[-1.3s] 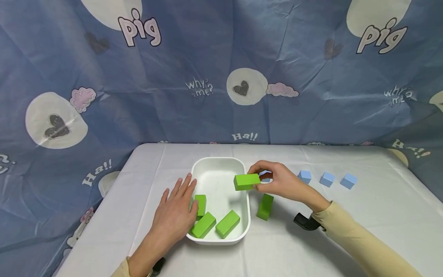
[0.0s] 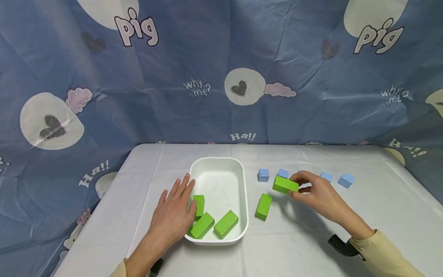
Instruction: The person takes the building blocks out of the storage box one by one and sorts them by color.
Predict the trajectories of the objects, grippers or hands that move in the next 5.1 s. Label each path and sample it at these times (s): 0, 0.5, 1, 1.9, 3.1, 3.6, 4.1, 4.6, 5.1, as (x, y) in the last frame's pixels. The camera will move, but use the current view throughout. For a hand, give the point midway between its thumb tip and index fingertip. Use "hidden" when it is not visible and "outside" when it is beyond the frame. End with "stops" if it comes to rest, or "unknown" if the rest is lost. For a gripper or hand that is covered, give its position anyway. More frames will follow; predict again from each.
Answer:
green rectangular block: (285, 185) (292, 199) (291, 203) (290, 208) stops
right hand: (284, 188) (290, 199) (289, 206) (286, 197) (235, 196) (221, 208) (223, 216) stops

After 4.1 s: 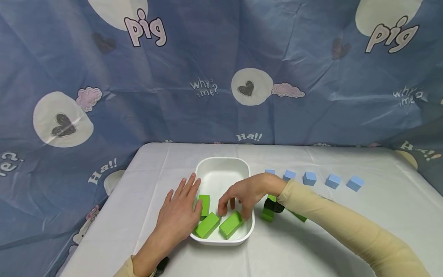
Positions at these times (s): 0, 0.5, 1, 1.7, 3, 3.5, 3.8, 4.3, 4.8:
green rectangular block: (231, 225) (231, 225) (231, 226) (227, 225) (226, 203) (234, 188) (248, 180) (273, 177) (305, 182)
right hand: (229, 216) (228, 217) (227, 219) (224, 219) (229, 198) (237, 186) (251, 181) (276, 180) (305, 185)

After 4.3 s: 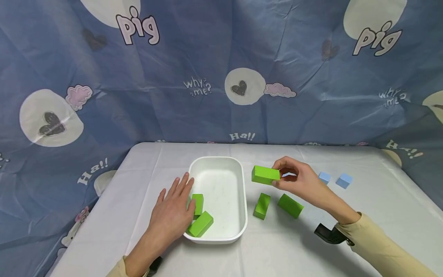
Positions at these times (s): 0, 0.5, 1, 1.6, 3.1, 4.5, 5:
green rectangular block: (266, 175) (297, 180) (311, 189) (313, 200) stops
right hand: (269, 178) (297, 182) (312, 191) (314, 203) (304, 190) (233, 189) (214, 199)

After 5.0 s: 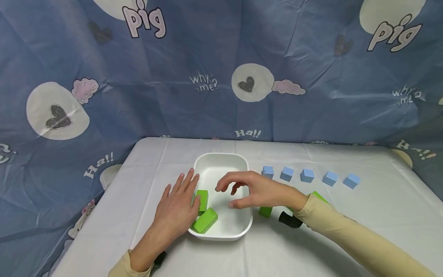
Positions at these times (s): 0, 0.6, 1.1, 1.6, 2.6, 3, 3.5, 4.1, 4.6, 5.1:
green rectangular block: (206, 220) (206, 220) (206, 220) (205, 221) (209, 218) (214, 212) (221, 204) (239, 191) (261, 179) (284, 172)
right hand: (218, 199) (209, 209) (207, 214) (208, 217) (212, 209) (217, 205) (225, 199) (244, 188) (265, 178) (288, 174)

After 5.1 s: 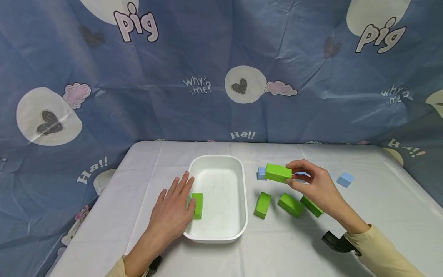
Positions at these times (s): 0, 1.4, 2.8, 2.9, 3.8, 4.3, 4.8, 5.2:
green rectangular block: (278, 173) (339, 196) (337, 204) stops
right hand: (282, 175) (342, 197) (338, 199) (334, 194) (291, 179) (272, 176) (252, 176) (234, 179)

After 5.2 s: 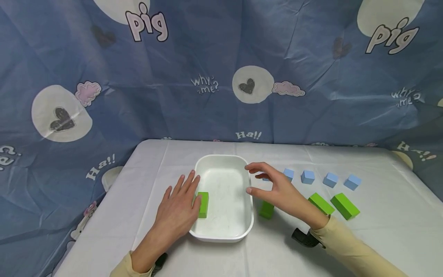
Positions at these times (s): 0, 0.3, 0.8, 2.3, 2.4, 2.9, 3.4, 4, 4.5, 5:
green rectangular block: (203, 205) (203, 205) (203, 205) (204, 205) (204, 205) (205, 209) (206, 209) (208, 206) (216, 203) (221, 198)
right hand: (241, 179) (228, 184) (211, 191) (199, 203) (198, 204) (200, 206) (204, 206) (210, 203) (218, 201) (224, 197)

